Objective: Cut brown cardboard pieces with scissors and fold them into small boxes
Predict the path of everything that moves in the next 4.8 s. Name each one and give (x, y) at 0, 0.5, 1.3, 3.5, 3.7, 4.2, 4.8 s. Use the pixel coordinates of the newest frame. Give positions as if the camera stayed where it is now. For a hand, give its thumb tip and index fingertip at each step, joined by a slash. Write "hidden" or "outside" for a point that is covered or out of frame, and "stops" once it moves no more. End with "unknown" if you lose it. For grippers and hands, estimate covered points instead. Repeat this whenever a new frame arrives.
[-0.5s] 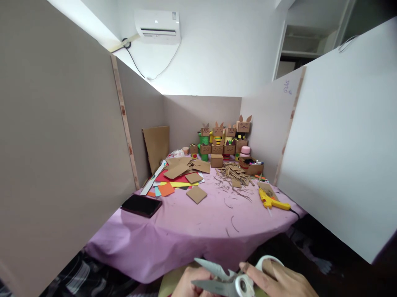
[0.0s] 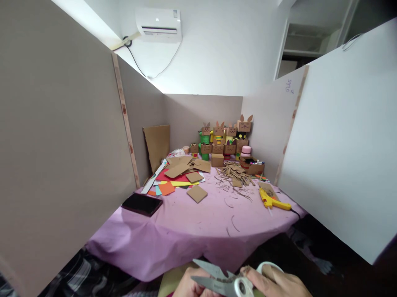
white-handled scissors: hidden (234, 265) (252, 221) (242, 232) (240, 227) (235, 228) (230, 226)
brown cardboard square: hidden (228, 282) (230, 249) (207, 244) (203, 242) (197, 214) (189, 195)

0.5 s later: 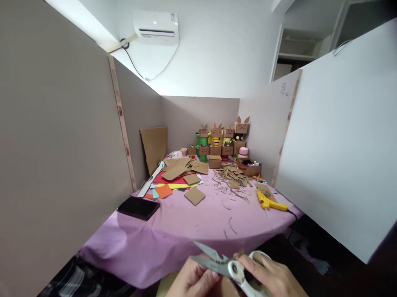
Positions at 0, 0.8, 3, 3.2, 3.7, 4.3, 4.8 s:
white-handled scissors: (232, 269) (249, 224) (240, 234) (237, 230) (232, 231) (228, 228) (234, 206)
brown cardboard square: (226, 287) (227, 253) (205, 248) (200, 246) (195, 217) (187, 198) (184, 203)
left hand: (223, 269)/(235, 283) (225, 240)/(230, 234) (186, 233)/(219, 240) (186, 229)/(214, 236) (192, 210)/(194, 209) (185, 189)/(184, 187) (180, 195)/(183, 194)
right hand: (249, 281)/(234, 258) (239, 244)/(236, 221) (231, 265)/(227, 238) (232, 251)/(229, 233) (229, 250)/(228, 236) (239, 237)/(228, 222) (228, 209)/(227, 204)

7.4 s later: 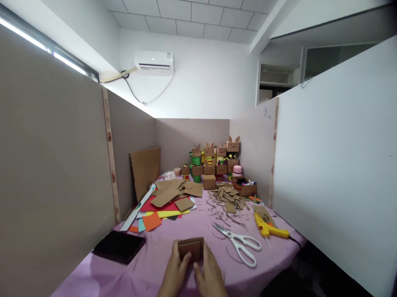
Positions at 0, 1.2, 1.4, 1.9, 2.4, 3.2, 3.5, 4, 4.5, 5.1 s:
left hand: (190, 250)/(187, 244) (182, 241)/(185, 245) (182, 241)/(185, 245) (183, 242)/(186, 245) (184, 243)/(187, 245) (185, 243)/(186, 244) (184, 244)/(186, 243) (185, 242)/(186, 243) (190, 246)/(188, 245) (189, 246)/(188, 246)
right hand: (193, 264)/(199, 244) (201, 243)/(204, 238) (200, 251)/(200, 248) (202, 250)/(198, 250) (204, 252)/(201, 252) (199, 253)/(197, 250) stops

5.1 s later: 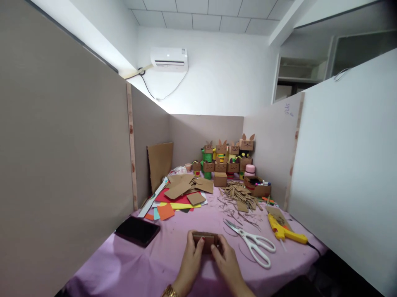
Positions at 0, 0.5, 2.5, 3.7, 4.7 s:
left hand: (203, 236)/(202, 236) (197, 235)/(197, 230) (200, 243)/(208, 238) (201, 247)/(208, 242) (205, 244)/(209, 247)
right hand: (212, 244)/(209, 241) (210, 244)/(208, 242) (210, 247)/(213, 234) (212, 255)/(206, 246) (210, 241)/(206, 248)

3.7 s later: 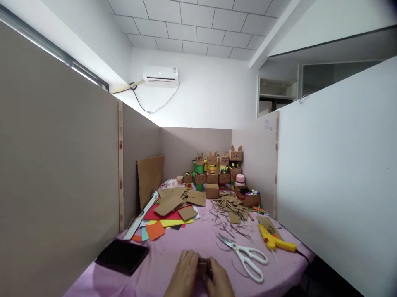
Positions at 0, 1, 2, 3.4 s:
right hand: (207, 279)/(200, 269) (204, 262)/(200, 272) (204, 261)/(200, 270) (202, 269)/(202, 275)

